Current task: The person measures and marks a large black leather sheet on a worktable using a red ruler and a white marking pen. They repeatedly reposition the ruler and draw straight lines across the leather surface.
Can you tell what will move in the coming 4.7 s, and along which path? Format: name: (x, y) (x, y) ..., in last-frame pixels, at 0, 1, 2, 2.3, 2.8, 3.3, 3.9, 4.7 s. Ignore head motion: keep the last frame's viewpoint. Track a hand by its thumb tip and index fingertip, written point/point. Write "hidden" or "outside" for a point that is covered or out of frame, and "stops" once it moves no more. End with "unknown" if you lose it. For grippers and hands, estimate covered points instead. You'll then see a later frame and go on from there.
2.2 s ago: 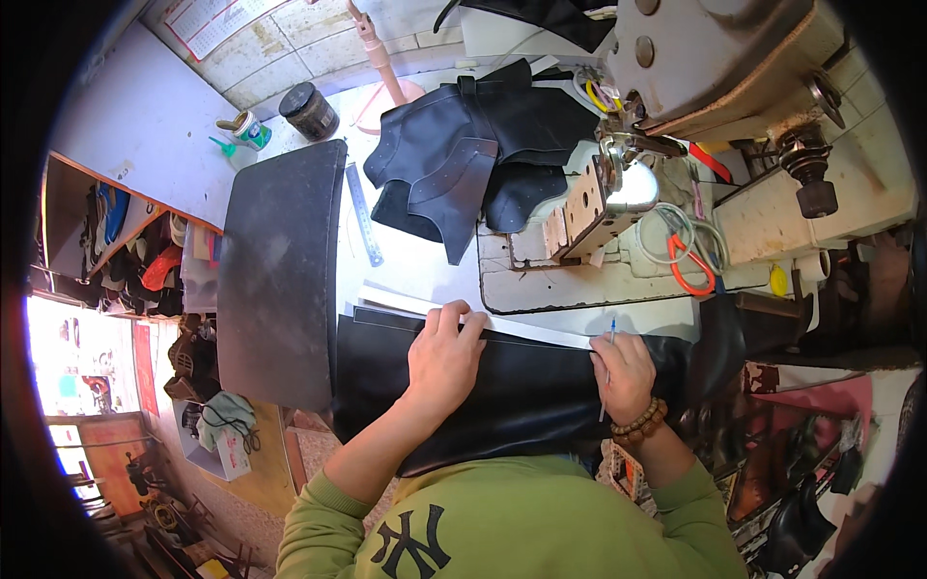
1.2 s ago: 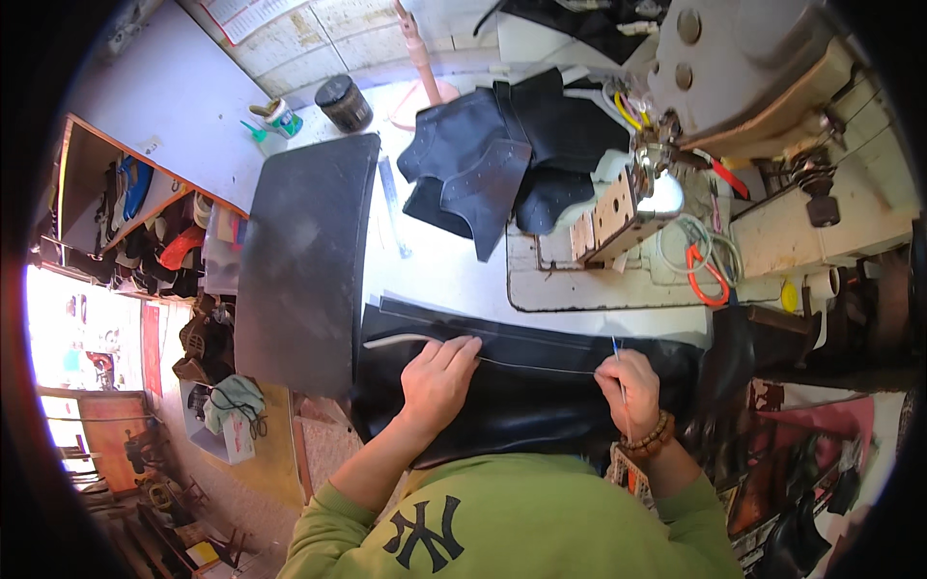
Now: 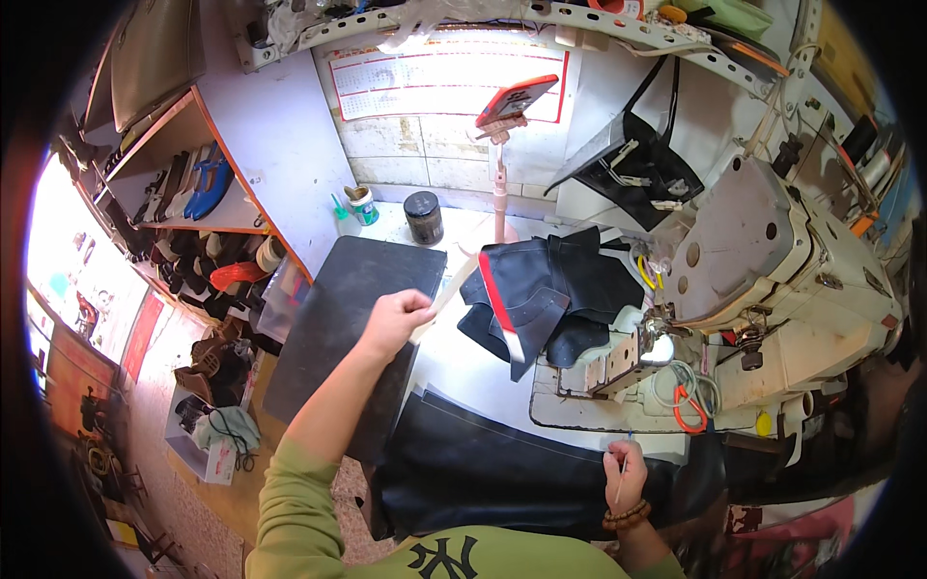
red and white ruler strip: (479, 258) (465, 238) (339, 365) (338, 360) (338, 349) (340, 323) (340, 320) (360, 331)
black leather boot upper with strap: (519, 269) (513, 271) (414, 353) stops
left hand: (434, 313)/(432, 312) (477, 275)/(467, 262) (350, 382)/(332, 374) (354, 387)/(339, 390) (351, 381)/(339, 383) (353, 384)/(342, 370) (355, 384)/(351, 332) (361, 379)/(360, 338)
right hand: (607, 456)/(611, 448) (596, 461)/(600, 456) (373, 398)/(376, 372) (363, 397)/(358, 376) (369, 368)/(367, 353) (381, 326)/(384, 315) (389, 282)/(392, 271) (433, 279)/(438, 271)

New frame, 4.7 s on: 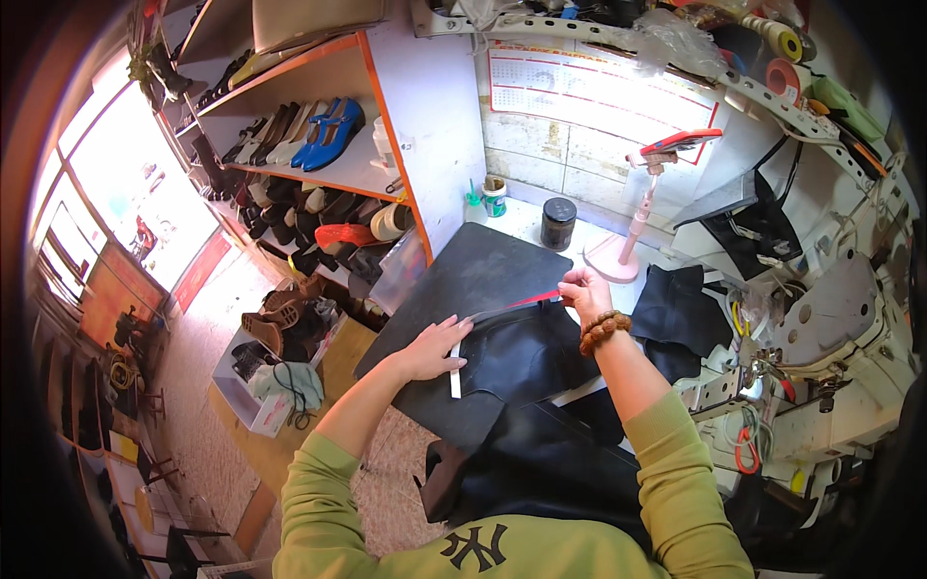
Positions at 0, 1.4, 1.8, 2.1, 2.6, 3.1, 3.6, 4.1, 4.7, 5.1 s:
red and white ruler strip: (474, 318) (615, 487) (604, 475) (603, 471) (607, 464) (608, 454) stops
white marking pen with blue tip: hidden (692, 514) (689, 507) (689, 510) (687, 506) (682, 499) (681, 497) (682, 498) stops
black leather boot upper with strap: (521, 352) (521, 352) (521, 352) (524, 331) (547, 302) stops
small black leather cutout: (597, 413) (597, 413) (623, 359) stops
left hand: (463, 365)/(470, 325) (571, 453)/(585, 445) (605, 414)/(623, 392) (514, 379)/(527, 343) (619, 508)/(650, 486) (631, 519)/(657, 479) (631, 518)/(658, 480) (631, 519)/(660, 485) (631, 519)/(664, 491) (636, 516)/(666, 493)
right hand: (557, 283)/(563, 277) (679, 510)/(682, 506) (682, 494)/(685, 493) (682, 494)/(684, 492) (684, 489)/(686, 487) (680, 482)/(685, 480) (679, 481)/(684, 478) (679, 482)/(684, 479) (680, 483)/(686, 479) (685, 483)/(691, 476)

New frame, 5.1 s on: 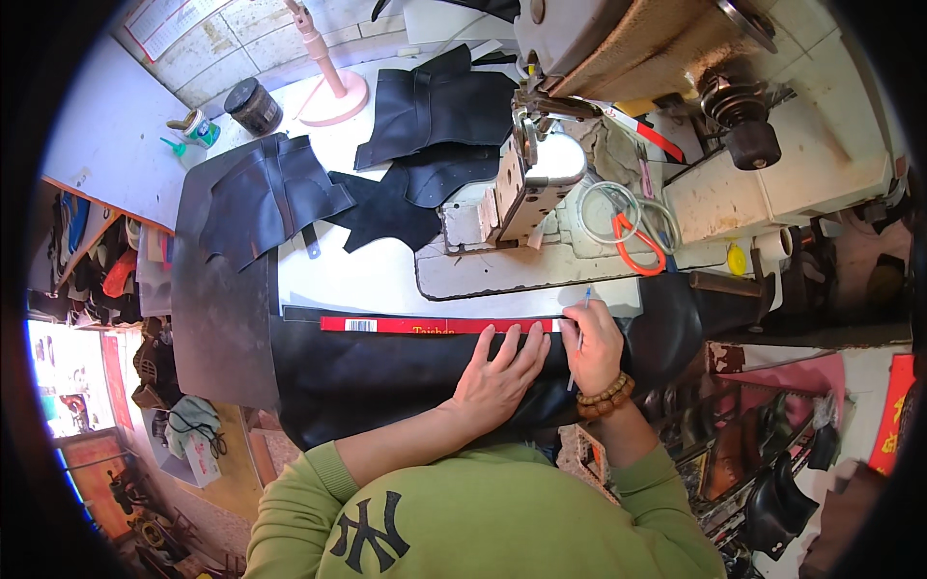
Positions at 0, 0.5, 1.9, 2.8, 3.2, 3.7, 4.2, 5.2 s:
white marking pen with blue tip: (581, 339) (582, 313) (581, 341) stops
left hand: (526, 379)/(546, 339) (526, 377)/(551, 339) (529, 386)/(551, 341) (530, 382)/(551, 341) (531, 383)/(551, 341) (530, 384)/(551, 341) (529, 385)/(550, 342) (518, 332)/(528, 289)

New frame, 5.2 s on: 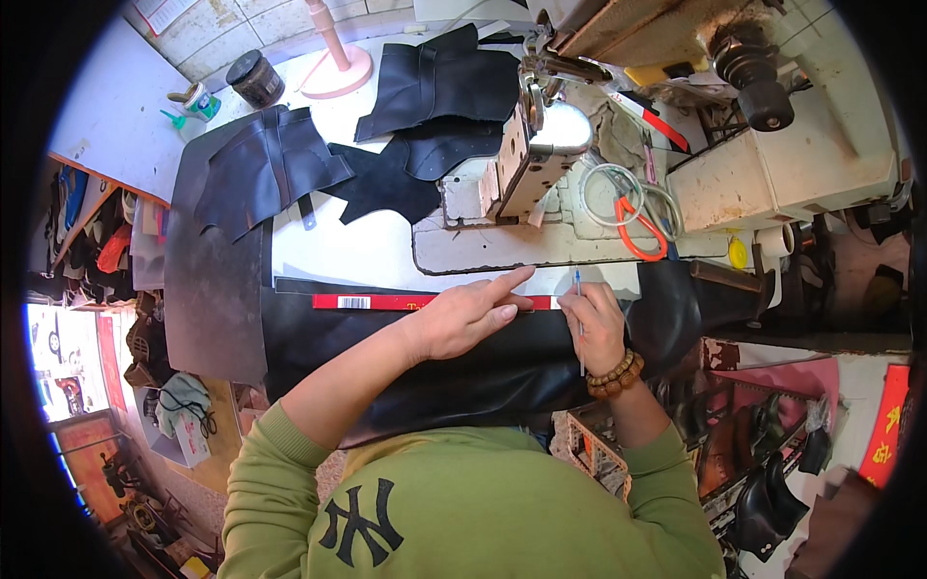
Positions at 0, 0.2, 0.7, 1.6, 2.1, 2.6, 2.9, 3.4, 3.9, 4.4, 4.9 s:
red and white ruler strip: (429, 303) (402, 302) (378, 302) (401, 301) (434, 303) (443, 303) (445, 301) (442, 302) (433, 307) (433, 274) (408, 323)
white marking pen with blue tip: (579, 321) (583, 317) (542, 340) (602, 318) (609, 316) (613, 313) (611, 306) (611, 316) (578, 336) (574, 313) (571, 342)
left hand: (516, 311)/(527, 268) (521, 291)/(526, 263) (522, 277)/(529, 296) (528, 315)/(542, 283) (520, 329)/(554, 305) (521, 338)/(554, 318) (524, 343)/(556, 320) (529, 354)/(560, 321) (522, 380)/(537, 330) (456, 342)/(448, 286) (431, 380)/(414, 329)
right hand: (568, 309)/(563, 299) (568, 310)/(563, 291) (511, 329)/(516, 325) (573, 307)/(579, 312) (582, 305)/(587, 308) (588, 302)/(589, 308) (587, 295)/(589, 300) (587, 303)/(589, 307) (564, 321)/(562, 307) (557, 308)/(560, 294) (548, 330)/(551, 331)

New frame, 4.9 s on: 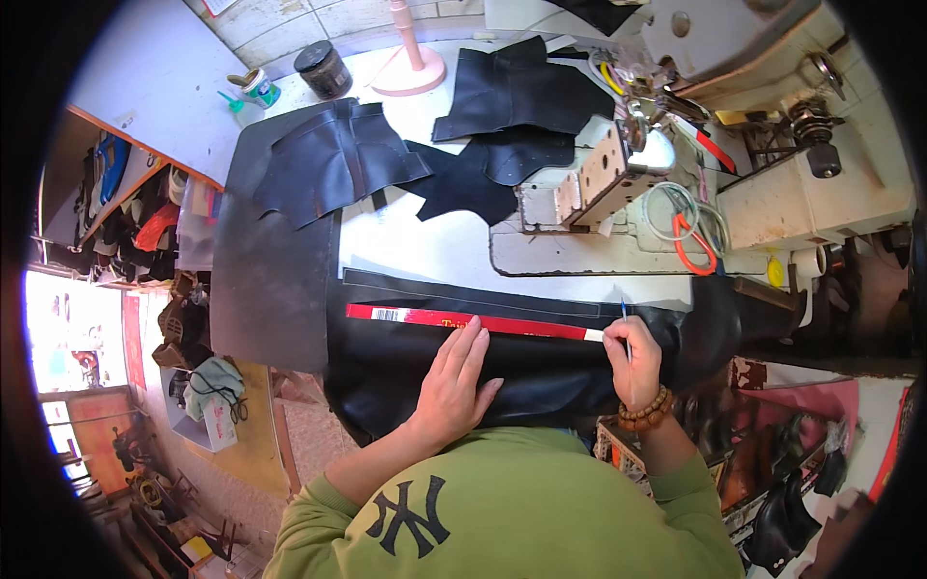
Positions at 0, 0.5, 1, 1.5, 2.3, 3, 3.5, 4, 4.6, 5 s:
red and white ruler strip: (477, 321) (474, 310) (492, 308) (483, 307) (463, 303) stops
white marking pen with blue tip: (629, 347) (648, 298) (684, 276) (600, 340) (602, 334) (603, 329) stops
large black leather sheet: (524, 365) (504, 363) (526, 360) (500, 363) stops
left hand: (493, 378)/(486, 327) (440, 349)/(420, 302) (452, 349)/(436, 300) (441, 349)/(423, 299) (430, 342)/(415, 297) (426, 342)/(413, 296) unknown
right hand: (608, 335)/(611, 336) (629, 311)/(631, 299) (667, 281)/(670, 273) (579, 337)/(588, 316) (582, 325)/(589, 321) (589, 317)/(592, 316) stops

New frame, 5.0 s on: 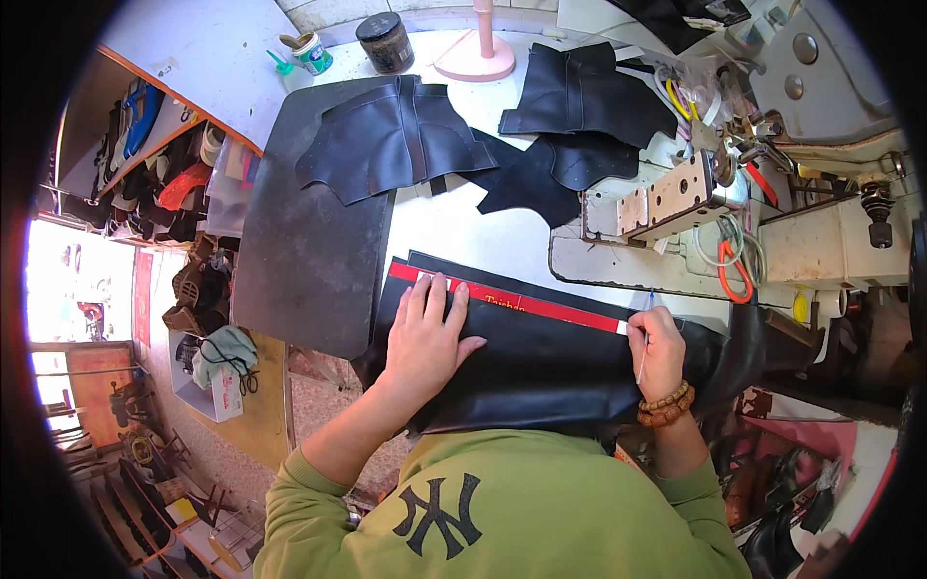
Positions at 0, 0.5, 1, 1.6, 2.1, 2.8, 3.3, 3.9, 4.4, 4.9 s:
red and white ruler strip: (513, 301) (515, 300) (490, 291) (489, 290) (514, 297) (517, 300) (515, 296) (418, 263) (424, 262) (428, 264)
white marking pen with blue tip: (646, 337) (637, 336) (516, 282) (520, 284) (558, 300) (633, 317) (557, 298) (427, 246) (429, 262) (429, 248)
left hand: (477, 340)/(472, 286) (492, 356)/(500, 294) (499, 358)/(494, 298) (492, 360)/(501, 296) (485, 363)/(524, 297) (482, 363)/(526, 297) (487, 365)/(525, 297) (503, 367)/(502, 311) (506, 368)/(507, 314) (504, 367)/(488, 325)
right hand: (632, 328)/(637, 326) (621, 317)/(619, 294) (486, 281)/(485, 280) (490, 283)/(493, 284) (532, 297)/(533, 296) (603, 314)/(604, 316) (542, 295)/(531, 295) (403, 267)/(405, 266) (418, 270)/(422, 271) (415, 252)/(416, 254)

